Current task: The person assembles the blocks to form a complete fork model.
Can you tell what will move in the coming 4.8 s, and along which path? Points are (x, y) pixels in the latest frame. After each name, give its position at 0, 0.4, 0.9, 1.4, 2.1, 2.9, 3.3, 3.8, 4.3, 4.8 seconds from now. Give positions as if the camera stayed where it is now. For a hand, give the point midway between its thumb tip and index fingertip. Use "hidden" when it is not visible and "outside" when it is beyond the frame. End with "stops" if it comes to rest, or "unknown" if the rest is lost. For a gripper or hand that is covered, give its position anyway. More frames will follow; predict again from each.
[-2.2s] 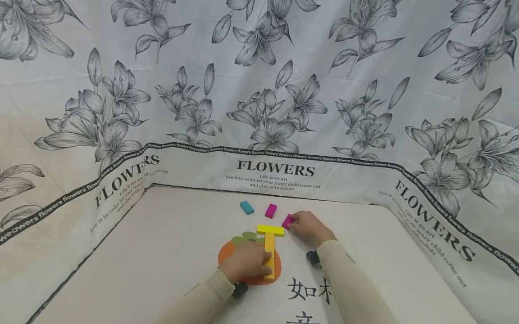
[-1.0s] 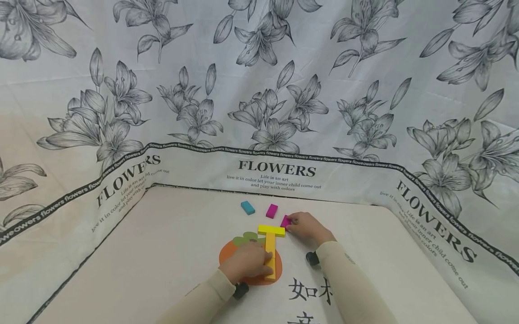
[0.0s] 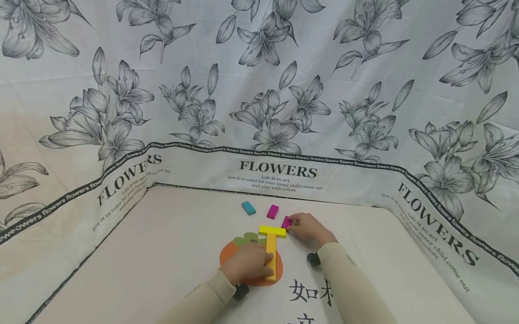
right hand: (295, 224) (294, 224) (293, 222) (290, 217) (285, 212) (282, 210) (278, 210) (278, 211) (278, 213) (277, 216)

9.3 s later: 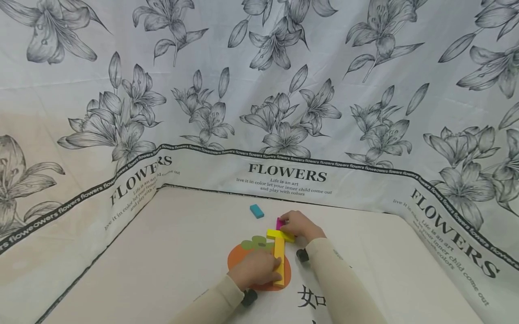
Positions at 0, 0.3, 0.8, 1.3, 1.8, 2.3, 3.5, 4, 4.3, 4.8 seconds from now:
right hand: (287, 225) (284, 224) (284, 221) (280, 218) (276, 214) (270, 208) (262, 210) (263, 213) (265, 214) (269, 217)

